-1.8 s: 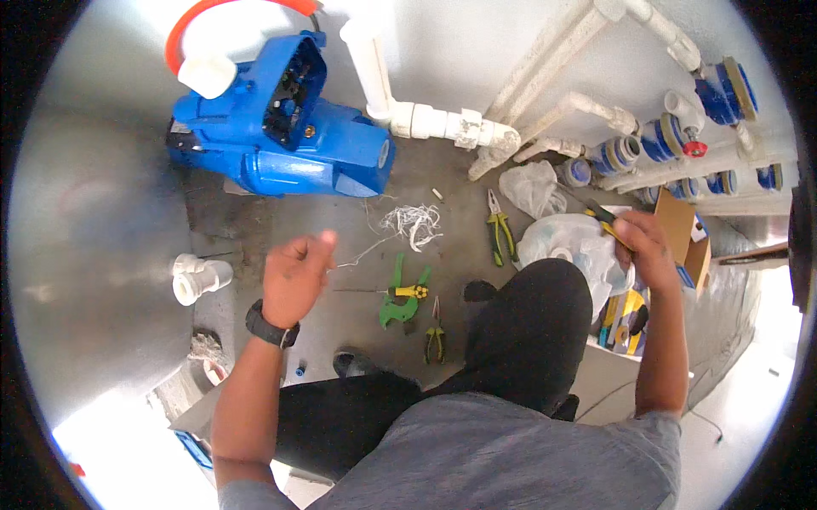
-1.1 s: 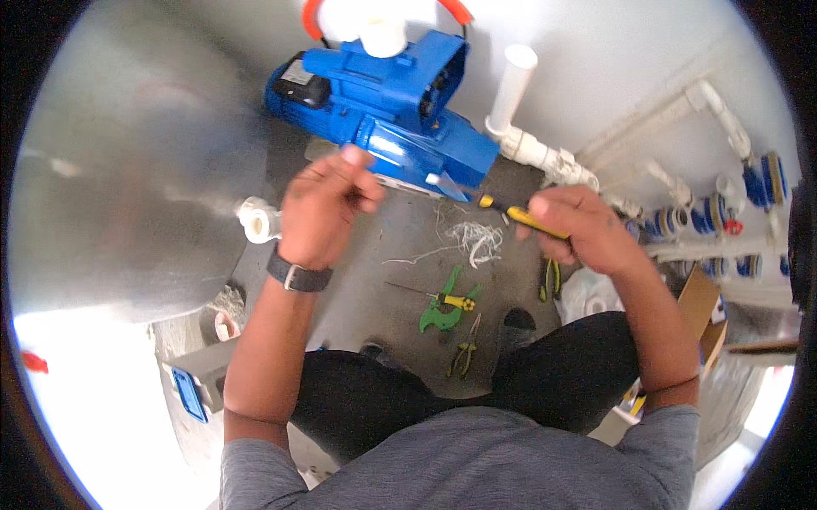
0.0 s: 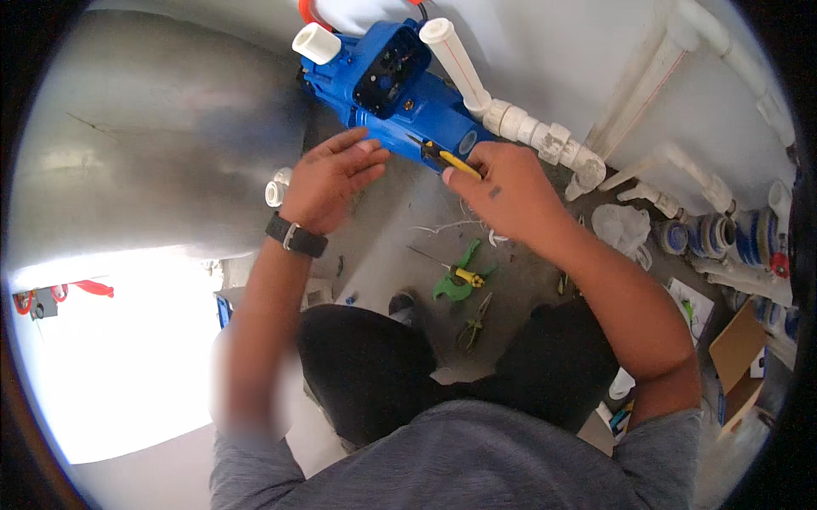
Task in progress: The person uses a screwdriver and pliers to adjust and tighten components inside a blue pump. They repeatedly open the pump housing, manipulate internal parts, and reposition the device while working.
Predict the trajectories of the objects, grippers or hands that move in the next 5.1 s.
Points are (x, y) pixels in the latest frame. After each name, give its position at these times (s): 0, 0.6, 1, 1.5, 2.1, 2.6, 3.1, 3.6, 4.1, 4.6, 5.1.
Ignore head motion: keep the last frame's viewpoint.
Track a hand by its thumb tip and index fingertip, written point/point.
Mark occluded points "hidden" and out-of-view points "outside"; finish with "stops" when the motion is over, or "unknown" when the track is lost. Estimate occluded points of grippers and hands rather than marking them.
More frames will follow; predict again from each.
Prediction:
black and yellow flathead screwdriver: (442, 156) (416, 98) (413, 113) stops
left hand: (353, 126)/(370, 136) (402, 92)/(421, 100) (399, 98)/(415, 102) (397, 98)/(415, 108) (398, 101)/(415, 124) (393, 97)/(418, 110) (391, 98)/(415, 113) (388, 99)/(413, 106) (387, 101)/(410, 109) (393, 97)/(416, 104) (395, 99)/(420, 105)
right hand: (456, 178)/(478, 176) (416, 113)/(420, 125) (413, 125)/(416, 124) (419, 123)/(412, 135) (428, 115)/(407, 131) (412, 118)/(405, 132) (405, 120)/(403, 128) (402, 113)/(397, 123) (397, 117)/(417, 119) (406, 120)/(416, 113) (401, 137)/(427, 123)

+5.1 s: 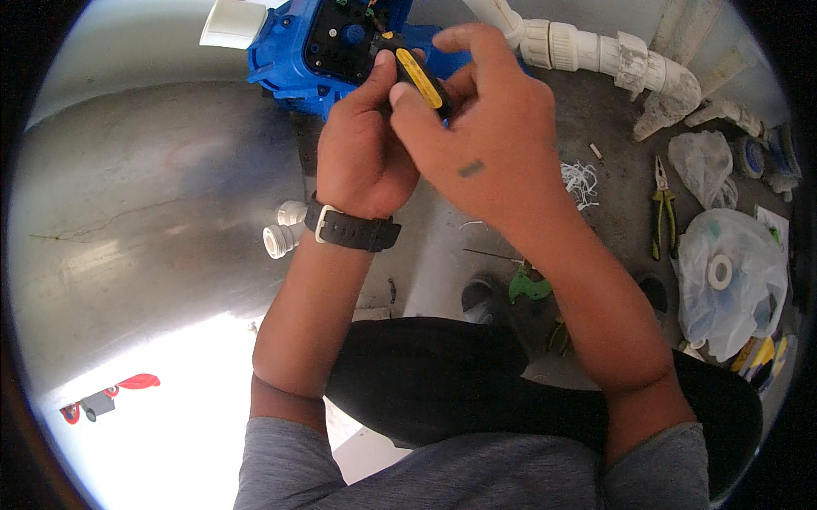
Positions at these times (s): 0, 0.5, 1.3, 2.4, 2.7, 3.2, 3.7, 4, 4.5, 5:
black and yellow flathead screwdriver: (408, 69) (410, 70) (403, 70) (412, 78) (405, 76) (405, 75) (402, 74) (399, 74) (393, 65) (404, 52)
left hand: (380, 56)/(421, 55) (375, 56)/(412, 56) (370, 67)/(414, 56) (381, 58)/(420, 60) (373, 62)/(409, 59) (373, 58)/(409, 59) (371, 60)/(408, 56) (366, 57)/(405, 54) stops
right hand: (410, 104)/(443, 72) (415, 103)/(416, 78) (406, 112)/(418, 59) (425, 128)/(413, 81) (418, 123)/(410, 74) (417, 119)/(418, 71) (416, 112)/(407, 65) (403, 114)/(401, 64) (400, 105)/(397, 66) (404, 105)/(399, 78)

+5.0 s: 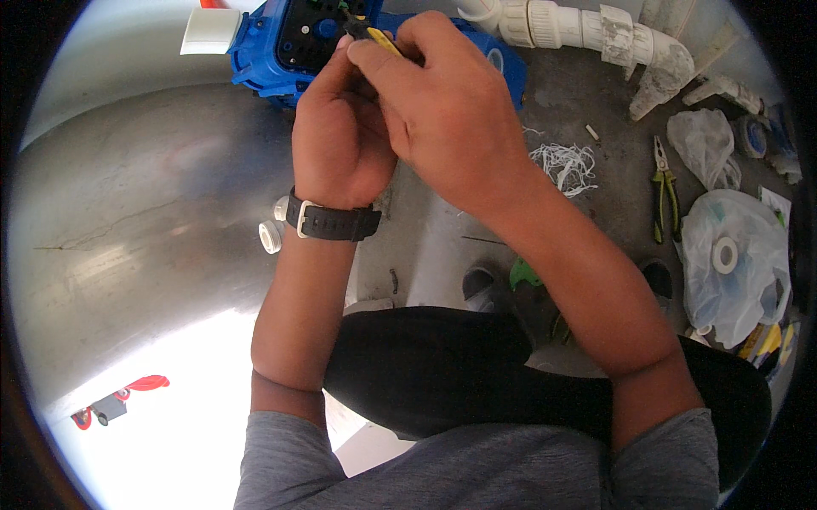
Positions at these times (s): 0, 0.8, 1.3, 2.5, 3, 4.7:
black and yellow flathead screwdriver: (375, 41) (376, 55) (379, 49) (378, 47) (384, 70) (386, 50)
left hand: (337, 45)/(375, 39) (343, 48)/(385, 36) (338, 37)/(388, 36) (341, 43)/(390, 35) (352, 52)/(387, 42) (359, 47)/(400, 39)
right hand: (376, 93)/(370, 67) (371, 98)/(389, 50) (391, 106)/(369, 71) (397, 98)/(378, 57) (392, 100)/(382, 57) (403, 111)/(387, 83)

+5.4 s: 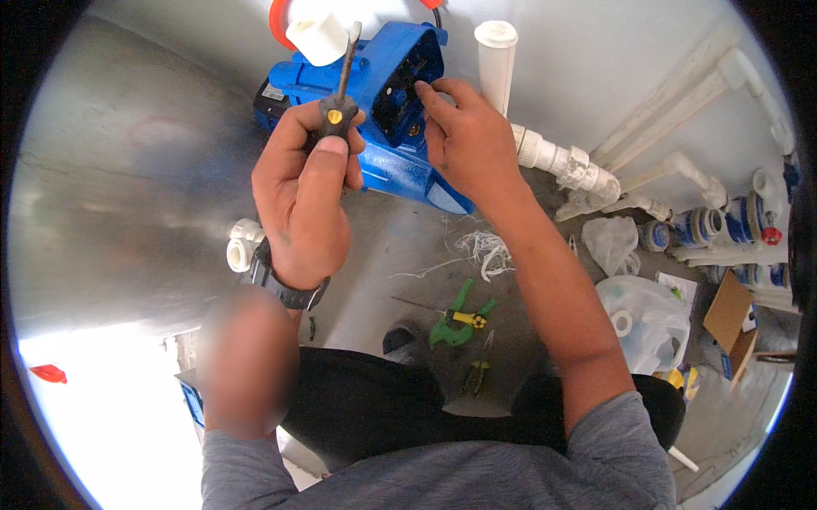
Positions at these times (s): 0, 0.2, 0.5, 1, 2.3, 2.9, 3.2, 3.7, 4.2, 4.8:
black and yellow flathead screwdriver: (334, 121) (338, 121) (341, 121) (348, 118) (427, 165) (419, 171) (422, 174) (415, 182) (414, 185) (399, 207)
left hand: (333, 137)/(353, 111) (334, 137)/(354, 117) (336, 137)/(359, 119) (346, 131)/(367, 117) (419, 140)/(446, 144) (403, 128)/(442, 152) (402, 131)/(440, 166) (399, 141)/(437, 170) (395, 137)/(434, 176) (398, 158)/(415, 167)
right hand: (436, 116)/(420, 87) (433, 119)/(415, 87) (436, 121)/(417, 88) (449, 169)/(462, 158) (480, 98)/(458, 94) (482, 98)/(459, 96) (475, 101)/(455, 101) (473, 108)/(455, 108) (470, 106)/(453, 113) (438, 162)/(451, 163)

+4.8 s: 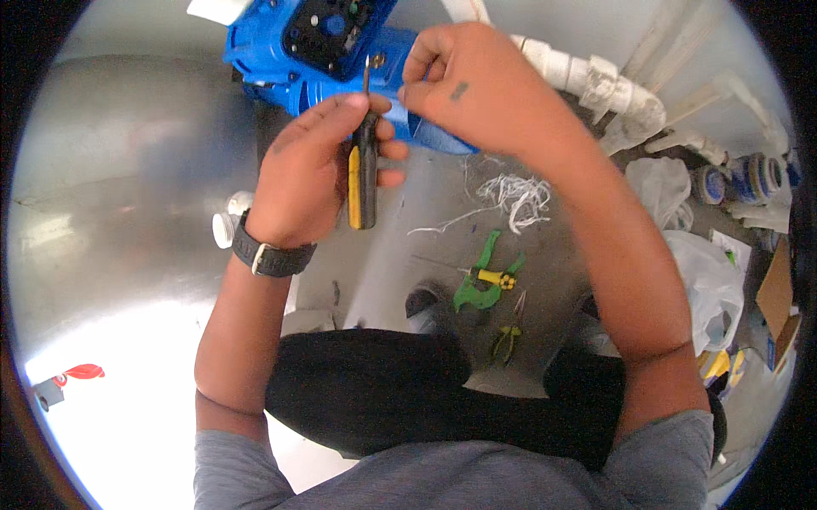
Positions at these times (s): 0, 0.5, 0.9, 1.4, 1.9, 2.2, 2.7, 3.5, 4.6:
black and yellow flathead screwdriver: (364, 153) (391, 139) (393, 134) (434, 177) (350, 194) (335, 223) (285, 183) outside outside
green and black needle-nose pliers: (511, 331) (511, 331) (511, 331) (511, 331) (511, 331) (512, 322) (475, 258) (630, 195) outside
left hand: (347, 94)/(381, 102) (384, 78)/(383, 102) (395, 85)/(380, 98) (417, 106)/(397, 140) (390, 59)/(385, 106) (395, 80)/(399, 113) (297, 42)/(332, 89) outside outside
right hand: (400, 90)/(426, 90) (388, 142)/(391, 132) (432, 126)/(444, 125) (426, 220)/(443, 198) (498, 332)/(500, 326) (502, 356)/(494, 348) (501, 278)/(482, 189) (612, 196)/(584, 204) (492, 70)/(490, 77)

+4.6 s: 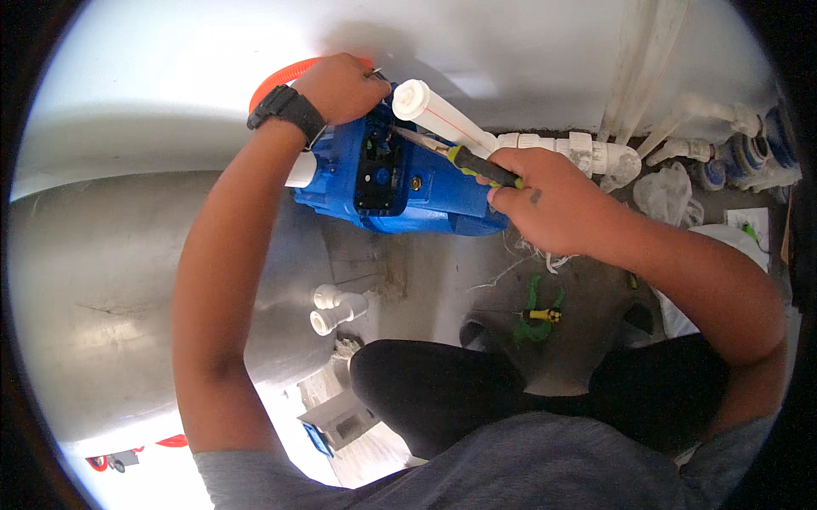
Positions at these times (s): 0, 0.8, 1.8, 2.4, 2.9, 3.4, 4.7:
black and yellow flathead screwdriver: (371, 74) hidden hidden hidden hidden hidden (408, 207)
green and black needle-nose pliers: (467, 159) (479, 159) (472, 159) (464, 156) (450, 165) (453, 163) (464, 142)
left hand: (386, 87)/(364, 86) (361, 104)/(364, 92) (354, 95)/(358, 83) (361, 96)/(357, 84) (355, 100)/(355, 88) (362, 111)/(366, 94) (422, 185)/(414, 175)
right hand: (496, 195)/(496, 192) (494, 191)/(497, 194) (492, 187)/(496, 189) (481, 194)/(489, 197) (472, 202)/(475, 180) (475, 208)/(478, 182) (497, 158)/(497, 147)

